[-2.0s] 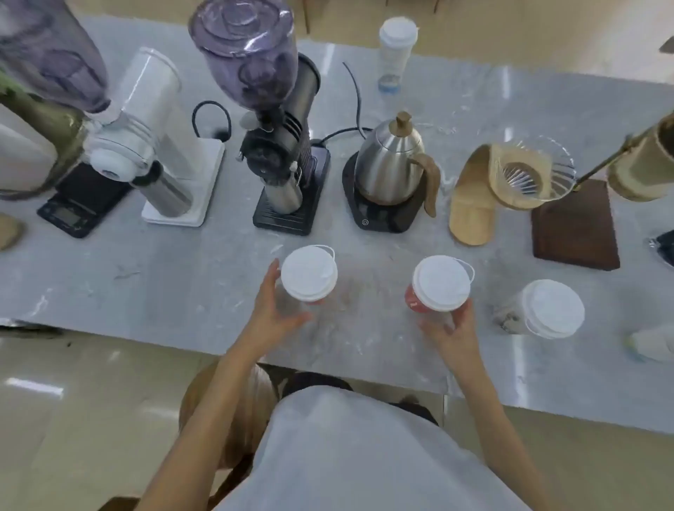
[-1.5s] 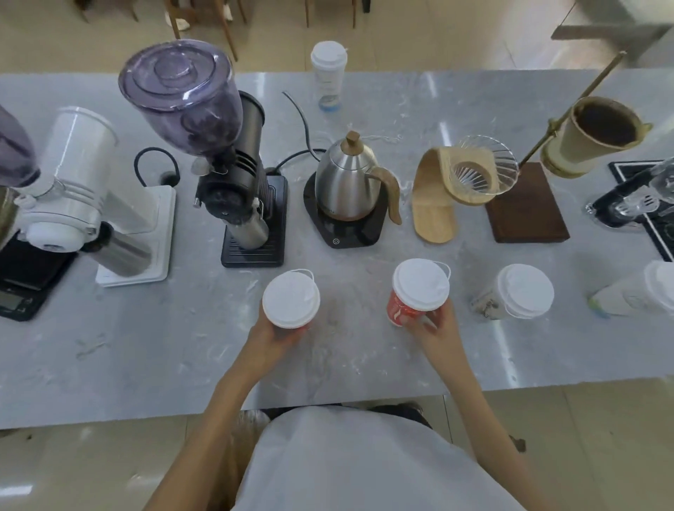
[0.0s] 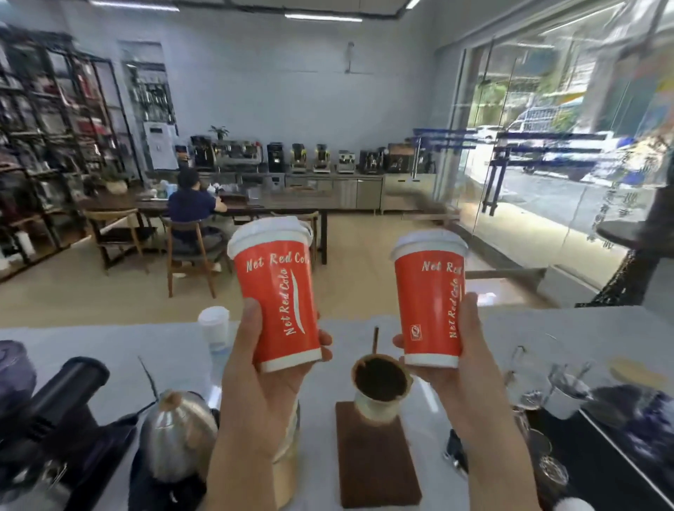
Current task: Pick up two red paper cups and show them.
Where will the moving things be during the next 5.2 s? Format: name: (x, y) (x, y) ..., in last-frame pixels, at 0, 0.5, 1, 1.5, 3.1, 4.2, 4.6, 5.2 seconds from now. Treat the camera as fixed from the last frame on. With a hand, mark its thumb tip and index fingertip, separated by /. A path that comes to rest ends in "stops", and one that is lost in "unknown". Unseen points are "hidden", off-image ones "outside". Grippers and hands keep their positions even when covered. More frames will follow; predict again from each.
red paper cup with white lid: (277, 294) (339, 312) (327, 308) (316, 297) (336, 327) (339, 321) (350, 334) (347, 356)
red paper cup with white lid: (431, 298) (446, 308) (448, 306) (455, 306) (454, 321) (473, 311) (465, 318) (460, 330)
left hand: (262, 301)/(295, 291) (328, 319)/(347, 305) (312, 312)/(342, 302) (302, 311)/(325, 297) (344, 335)/(342, 312) (311, 316)/(347, 304) (349, 332)/(363, 316) (342, 347)/(353, 325)
right hand: (465, 304)/(421, 300) (473, 318)/(428, 314) (487, 315)/(429, 310) (484, 316)/(436, 307) (483, 322)/(428, 315) (504, 326)/(452, 314) (498, 332)/(445, 321) (489, 342)/(435, 329)

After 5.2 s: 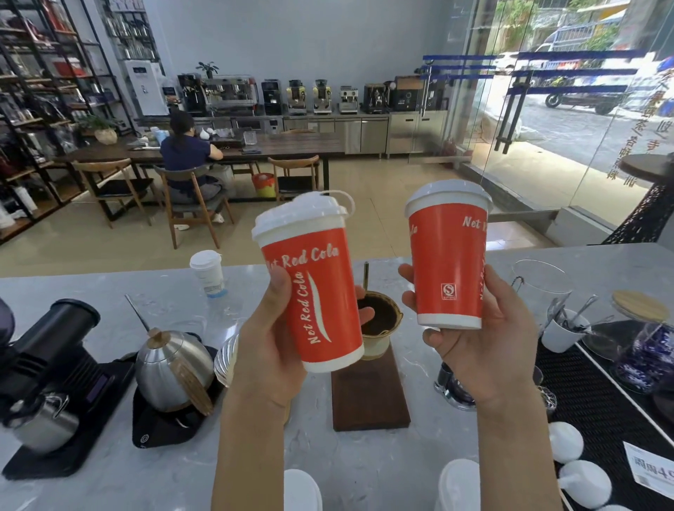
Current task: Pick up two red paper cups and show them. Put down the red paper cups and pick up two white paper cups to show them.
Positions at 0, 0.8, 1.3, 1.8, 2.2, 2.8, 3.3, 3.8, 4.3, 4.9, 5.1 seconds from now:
red paper cup with white lid: (314, 282) (166, 338) outside outside outside outside outside outside outside outside outside
red paper cup with white lid: (449, 255) (305, 295) (138, 305) (52, 300) (30, 300) (98, 266) (100, 305) (146, 505) outside outside outside
left hand: (298, 267)/(325, 251) (132, 323)/(202, 303) outside/(11, 312) outside outside outside outside/(14, 298) outside/(6, 470) outside/(31, 501) outside outside
right hand: (479, 265)/(420, 255) (341, 298)/(290, 292) (172, 313)/(153, 305) (78, 309)/(80, 302) (91, 298)/(32, 308) (137, 267)/(101, 271) (139, 305)/(119, 310) outside/(201, 480) outside/(190, 493) outside/(191, 504) outside/(183, 502)

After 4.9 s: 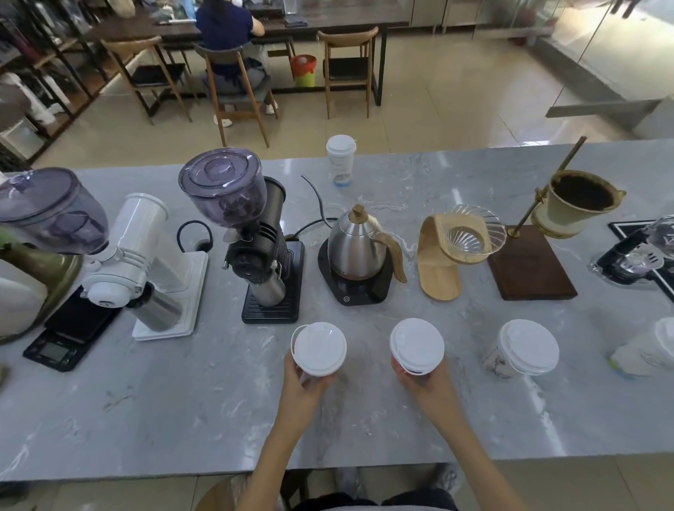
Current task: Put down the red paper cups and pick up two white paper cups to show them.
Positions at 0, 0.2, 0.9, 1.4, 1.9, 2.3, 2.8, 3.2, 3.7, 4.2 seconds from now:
white illustrated paper cup with lid: (522, 350) (522, 350) (522, 350) (522, 350) (641, 258) outside outside outside outside outside
white illustrated paper cup with lid: (646, 351) (646, 351) (646, 351) (646, 351) outside outside outside outside outside outside
left hand: (335, 374)/(305, 341) (332, 379)/(302, 343) (439, 448)/(430, 422) (518, 391)/(490, 354) (667, 265)/(613, 250) outside outside outside outside outside
right hand: (394, 373)/(418, 342) (393, 371)/(413, 340) (510, 446)/(502, 448) (660, 389)/outside outside outside outside outside outside outside

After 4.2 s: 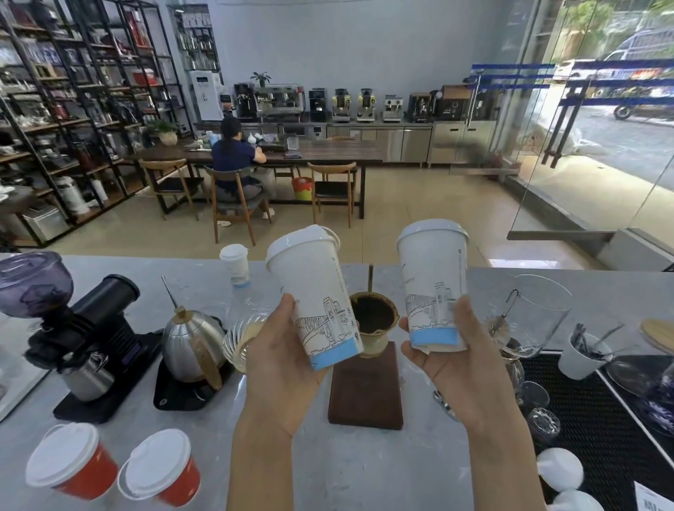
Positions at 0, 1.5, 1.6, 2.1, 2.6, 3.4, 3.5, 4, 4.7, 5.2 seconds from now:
white illustrated paper cup with lid: (315, 297) (340, 278) (348, 278) (359, 279) (366, 281) (348, 270) (344, 270) (324, 276) (336, 282) (334, 449)
white illustrated paper cup with lid: (434, 286) (450, 273) (453, 276) (465, 276) (473, 269) (456, 273) (454, 273) (468, 276) (466, 289) (446, 441)
left hand: (294, 299)/(317, 283) (326, 269)/(347, 254) (333, 267)/(357, 256) (346, 269)/(364, 259) (347, 269)/(372, 260) (383, 277)/(320, 250) (380, 280)/(314, 250) (301, 271)/(337, 253) (345, 281)/(327, 267) (357, 491)/(318, 433)
right hand: (463, 299)/(425, 284) (471, 280)/(438, 270) (478, 282)/(436, 274) (487, 280)/(450, 277) (500, 277)/(453, 271) (438, 285)/(483, 255) (438, 287)/(486, 255) (495, 283)/(456, 275) (456, 300)/(463, 281) (430, 486)/(449, 436)

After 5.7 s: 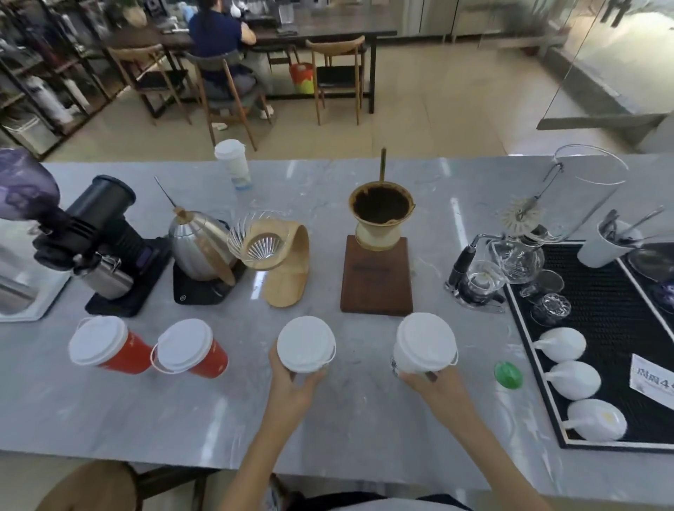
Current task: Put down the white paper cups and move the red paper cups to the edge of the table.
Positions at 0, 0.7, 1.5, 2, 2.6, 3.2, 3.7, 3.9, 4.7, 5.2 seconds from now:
red paper cup with white lid: (112, 346) (112, 346) (112, 346) (113, 340) (73, 278) (202, 9) (288, 141) (297, 148) (296, 157) (295, 157)
red paper cup with white lid: (193, 350) (193, 350) (193, 350) (188, 349) (202, 291) outside (378, 130) (373, 147) (361, 163) (360, 160)
white illustrated paper cup with lid: (423, 346) (410, 358) stops
left hand: (326, 369)/(286, 332) (287, 396)/(272, 361) (70, 369)/(78, 354) (119, 356)/(100, 321) (45, 279)/(50, 237) outside (295, 131)/(282, 116) (304, 143)/(291, 129) (304, 155)/(291, 140) (306, 159)/(286, 139)
right hand: (402, 378)/(415, 346) (420, 428)/(428, 384) (189, 375)/(181, 364) (154, 376)/(167, 333) (165, 291)/(207, 250) outside (364, 122)/(384, 98) (361, 142)/(378, 122) (345, 158)/(363, 143) (344, 142)/(371, 132)

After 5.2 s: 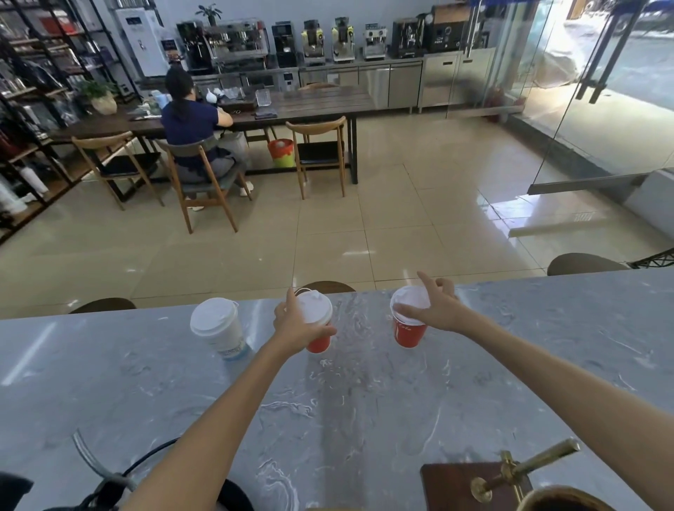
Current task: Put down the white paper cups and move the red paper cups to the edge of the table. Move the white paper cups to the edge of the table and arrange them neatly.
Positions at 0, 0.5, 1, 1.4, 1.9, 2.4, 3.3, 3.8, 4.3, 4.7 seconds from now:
white illustrated paper cup with lid: outside outside outside outside outside outside hidden (543, 303) (490, 314) (492, 308)
white illustrated paper cup with lid: outside outside outside outside outside outside hidden outside (616, 314) (569, 303)
left hand: (334, 329)/(298, 291) (316, 258)/(295, 244) unknown
right hand: (394, 306)/(420, 275) (480, 215)/(469, 238) unknown

